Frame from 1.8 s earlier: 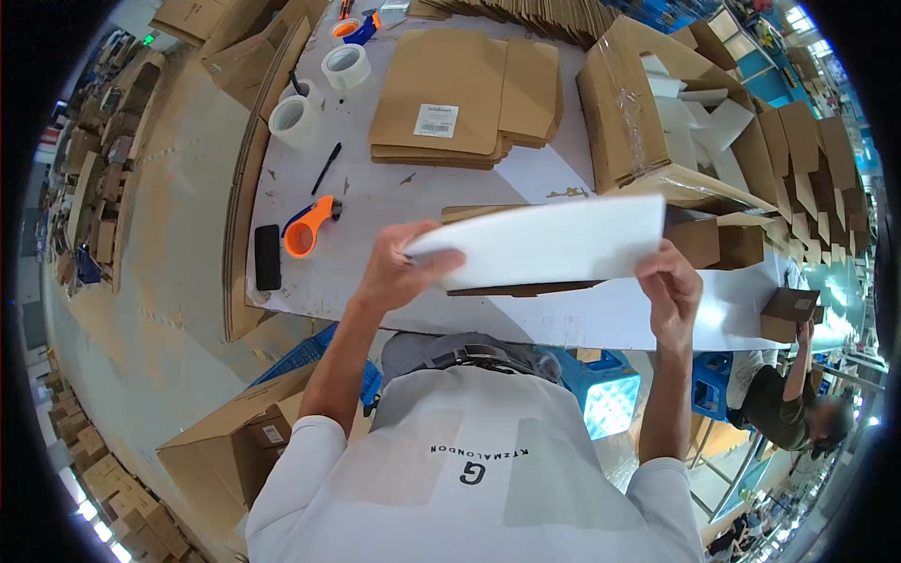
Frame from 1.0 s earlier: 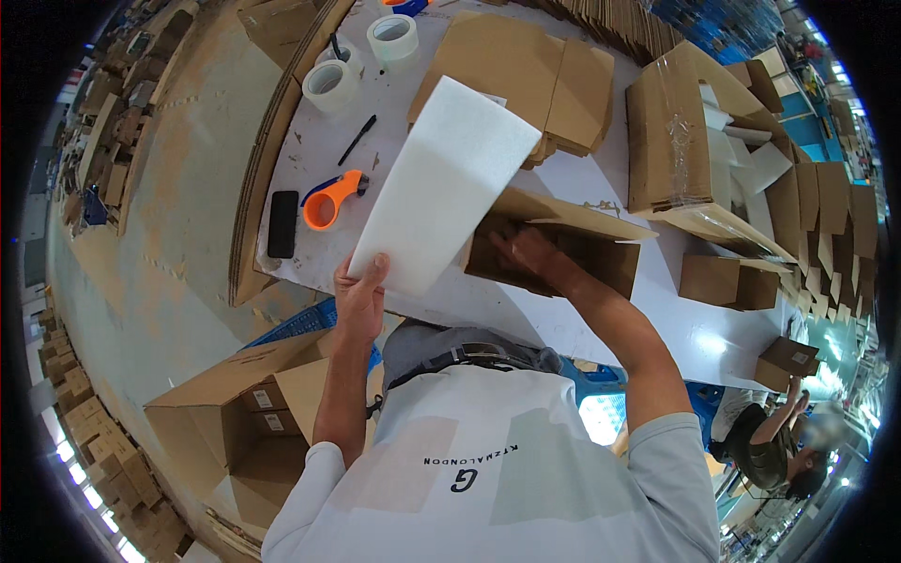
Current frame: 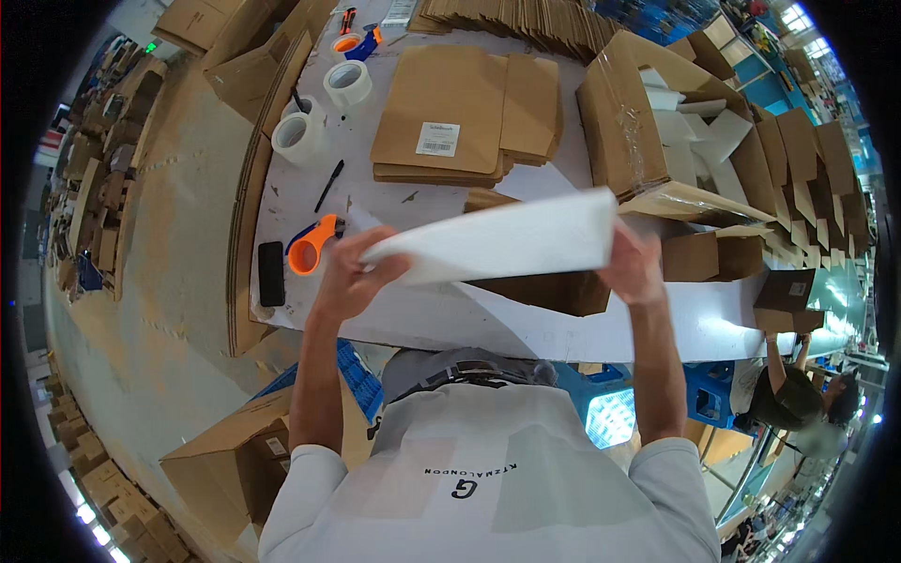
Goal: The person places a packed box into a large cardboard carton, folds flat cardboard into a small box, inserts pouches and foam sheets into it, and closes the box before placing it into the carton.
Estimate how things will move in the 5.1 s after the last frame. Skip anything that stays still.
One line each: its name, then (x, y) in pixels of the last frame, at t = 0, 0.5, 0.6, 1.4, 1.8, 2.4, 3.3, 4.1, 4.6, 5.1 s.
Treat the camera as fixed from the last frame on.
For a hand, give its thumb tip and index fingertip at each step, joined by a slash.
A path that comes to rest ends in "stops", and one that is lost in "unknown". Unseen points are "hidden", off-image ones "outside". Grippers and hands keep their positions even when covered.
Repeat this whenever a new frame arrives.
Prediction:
white foam sheet: (496, 239) (534, 270) (521, 266) (497, 258) (503, 260) (723, 266) stops
small open cardboard box: (542, 286) (533, 257) (541, 263) (537, 247) (543, 245) (639, 250) (688, 247) (707, 246) (727, 255) (727, 255)
left hand: (407, 259)/(405, 249) (478, 231)/(472, 198) (484, 235)/(482, 211) (466, 243)/(465, 223) (477, 238)/(475, 219) (587, 231)/(570, 212) (506, 296)/(521, 255) (512, 318)/(529, 267) stops
right hand: (589, 255)/(568, 222) (586, 286)/(586, 268) (562, 271)/(560, 261) (548, 249)/(552, 244) (511, 276)/(528, 276) (552, 289)/(561, 277) (627, 275)/(625, 273) (663, 268)/(664, 273) (683, 271)/(708, 268) (560, 337)/(574, 310)

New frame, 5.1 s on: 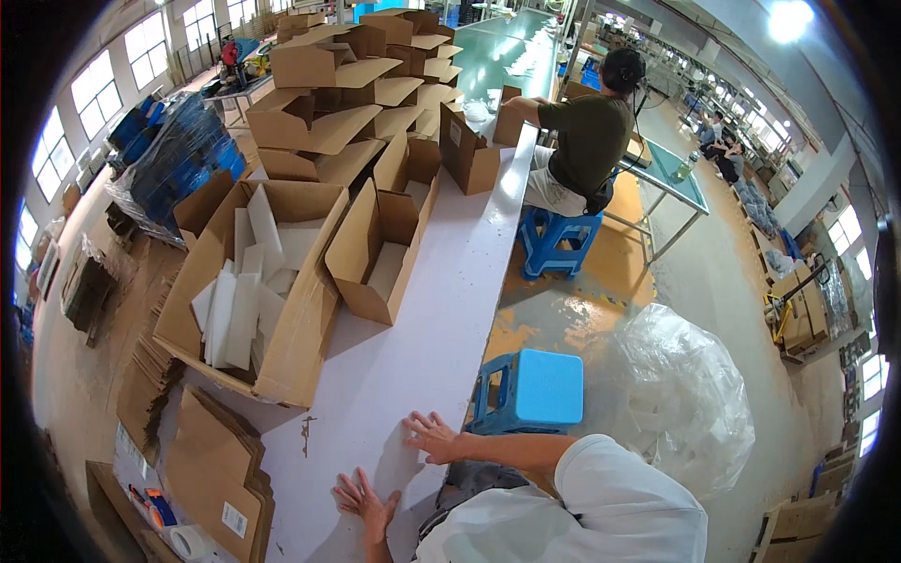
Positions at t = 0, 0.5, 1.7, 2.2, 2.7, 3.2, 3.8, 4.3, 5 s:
foldable cardboard box with white label: (214, 472) (214, 472) (214, 472) (214, 472) (214, 482) (240, 506) (334, 523) (332, 529) (356, 538)
left hand: (398, 497)/(355, 472) (394, 500)/(357, 472) (368, 514)/(355, 508) (233, 545)/(224, 549) (212, 537)/(211, 544) outside outside outside outside/(289, 561)
right hand: (431, 459)/(407, 440) (432, 461)/(401, 442) (355, 469)/(340, 459) (253, 455)/(241, 439) (254, 458)/(241, 439) (234, 427)/(237, 424) (319, 447)/(313, 420) (317, 501)/(311, 480) (326, 504)/(309, 480)

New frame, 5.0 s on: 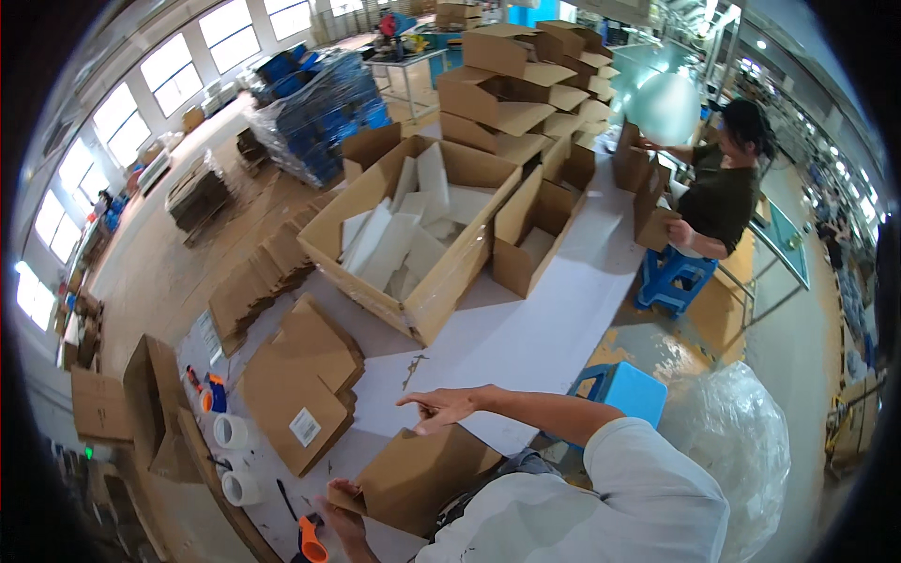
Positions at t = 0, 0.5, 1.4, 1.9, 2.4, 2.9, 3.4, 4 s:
foldable cardboard box with white label: (422, 476) (428, 470) (426, 473) (431, 469) (424, 473) (428, 474) (423, 475) (371, 479)
left hand: (316, 491)/(339, 478) (358, 473)/(360, 467) (370, 484)/(373, 477) (387, 483)/(383, 471) (385, 491)/(378, 479) (398, 495)/(392, 482) (400, 506)/(380, 480) (304, 511)/(316, 491)
right hand: (418, 431)/(405, 408) (433, 438)/(428, 419) (443, 442)/(427, 432) (438, 424)/(438, 417) (447, 439)/(443, 430) (453, 451)/(435, 433) (465, 455)/(451, 439) (430, 463)/(402, 429)

